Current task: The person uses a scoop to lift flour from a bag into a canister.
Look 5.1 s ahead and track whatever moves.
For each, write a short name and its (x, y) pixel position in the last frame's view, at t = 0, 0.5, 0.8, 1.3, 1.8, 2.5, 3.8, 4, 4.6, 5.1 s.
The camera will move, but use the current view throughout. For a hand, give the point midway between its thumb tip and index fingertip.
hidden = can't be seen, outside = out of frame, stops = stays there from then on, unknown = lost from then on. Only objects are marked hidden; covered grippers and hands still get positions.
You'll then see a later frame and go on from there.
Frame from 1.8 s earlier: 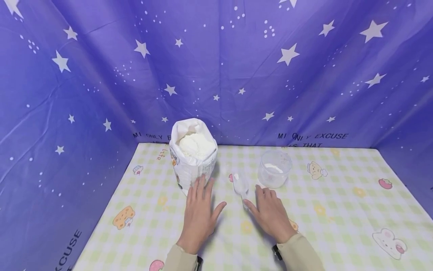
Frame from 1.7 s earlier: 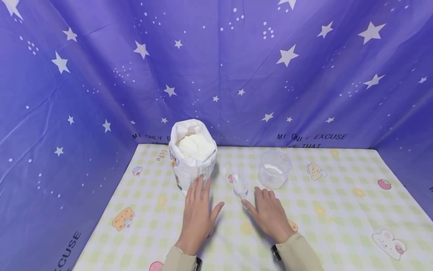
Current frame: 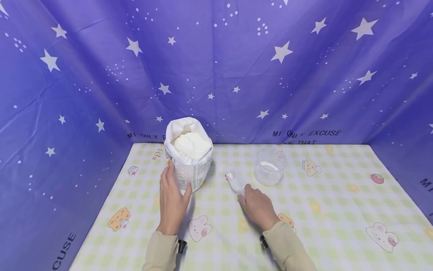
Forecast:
translucent plastic scoop: (236, 184) (236, 182) (236, 181) (235, 179) (235, 172) (232, 160) (225, 151) (222, 151) (216, 154) (214, 155)
right hand: (248, 199) (249, 196) (252, 196) (254, 191) (253, 176) (252, 163) (243, 154) (240, 153) (238, 160) (235, 162)

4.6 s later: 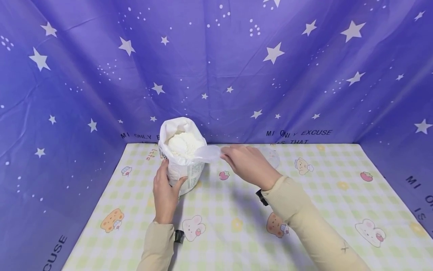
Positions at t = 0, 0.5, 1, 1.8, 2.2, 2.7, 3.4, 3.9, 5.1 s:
translucent plastic scoop: (210, 154) (207, 155) (202, 154) (197, 152) (195, 152) (193, 151) (189, 150) (187, 149) (184, 149)
right hand: (231, 160) (228, 162) (222, 161) (214, 159) (213, 159) (209, 158) (204, 159) (200, 158) (198, 156)

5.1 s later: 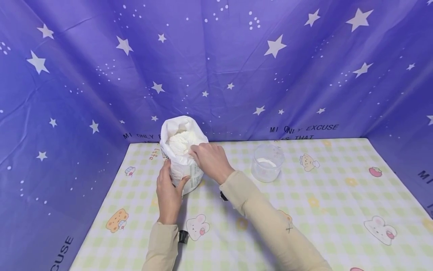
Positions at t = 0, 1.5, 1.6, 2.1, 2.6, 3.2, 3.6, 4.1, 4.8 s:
translucent plastic scoop: (185, 148) (190, 147) (190, 147) (191, 147) (196, 146) (202, 146) (208, 147) (217, 147) (226, 147)
right hand: (200, 156) (207, 151) (207, 151) (209, 150) (214, 149) (221, 149) (227, 150) (237, 152) (247, 153)

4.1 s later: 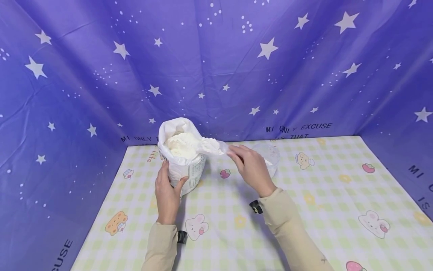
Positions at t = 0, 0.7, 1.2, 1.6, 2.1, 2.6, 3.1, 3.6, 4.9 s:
translucent plastic scoop: (214, 147) (222, 147) (229, 147) (236, 147) (246, 148) (256, 148) (264, 148) (271, 149) (274, 156)
right hand: (233, 151) (243, 152) (251, 153) (258, 154) (269, 155) (279, 155) (287, 155) (293, 156) (296, 161)

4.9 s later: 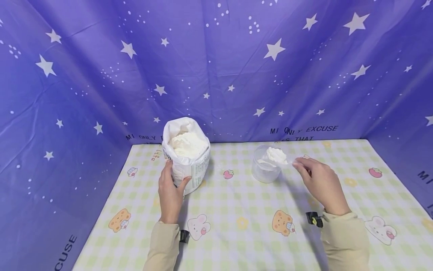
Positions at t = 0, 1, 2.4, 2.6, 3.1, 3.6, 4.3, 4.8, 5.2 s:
right hand: (301, 163) (298, 163) (301, 162) (301, 161) (300, 160) (300, 158) (298, 158) (298, 157) (297, 155)

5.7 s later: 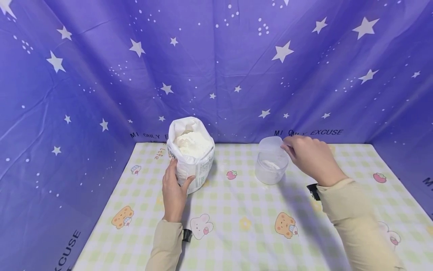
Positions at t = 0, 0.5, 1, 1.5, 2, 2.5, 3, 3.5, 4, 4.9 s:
translucent plastic scoop: (272, 145) (259, 142) (247, 138) (234, 137) (225, 139) (221, 141) (216, 142) (212, 143) (208, 145) (197, 146)
right hand: (291, 149) (277, 147) (266, 143) (252, 140) (242, 142) (236, 144) (233, 146) (228, 148) (223, 148) (211, 148)

